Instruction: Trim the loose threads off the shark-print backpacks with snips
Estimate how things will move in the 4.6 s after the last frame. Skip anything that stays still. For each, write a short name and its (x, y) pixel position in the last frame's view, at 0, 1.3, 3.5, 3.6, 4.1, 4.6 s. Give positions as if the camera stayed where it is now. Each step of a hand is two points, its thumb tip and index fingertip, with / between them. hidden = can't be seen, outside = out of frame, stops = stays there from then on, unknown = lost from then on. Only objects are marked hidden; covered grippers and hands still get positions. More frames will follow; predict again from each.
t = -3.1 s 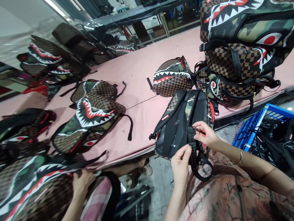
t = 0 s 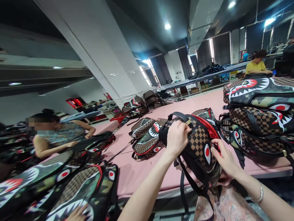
checkered camo shark-print backpack: (193, 146) (193, 145) (178, 155) (177, 156) (170, 163) (170, 163)
small black thread snips: (215, 146) (213, 150) hidden (216, 131) (174, 148) (168, 148)
left hand: (189, 128)/(188, 132) (194, 157)/(194, 156) (180, 173)/(181, 165) (181, 175)/(186, 166) (153, 150)/(155, 145) (155, 144)/(155, 149)
right hand: (213, 150)/(211, 144) (210, 152)/(208, 146) (211, 132)/(215, 134) (209, 130)/(214, 133) (176, 154)/(178, 147) (167, 150)/(168, 148)

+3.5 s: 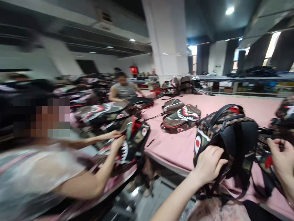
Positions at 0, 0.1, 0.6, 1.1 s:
checkered camo shark-print backpack: (227, 144) (226, 145) (222, 148) (221, 148)
small black thread snips: hidden (285, 142) (233, 136) (222, 133)
left hand: (227, 162)/(228, 156) (228, 166)/(235, 160) (203, 128)/(205, 124) (207, 123)/(206, 128)
right hand: (271, 139)/(275, 145) (274, 137)/(277, 142) (236, 143)/(237, 137) (222, 134)/(222, 133)

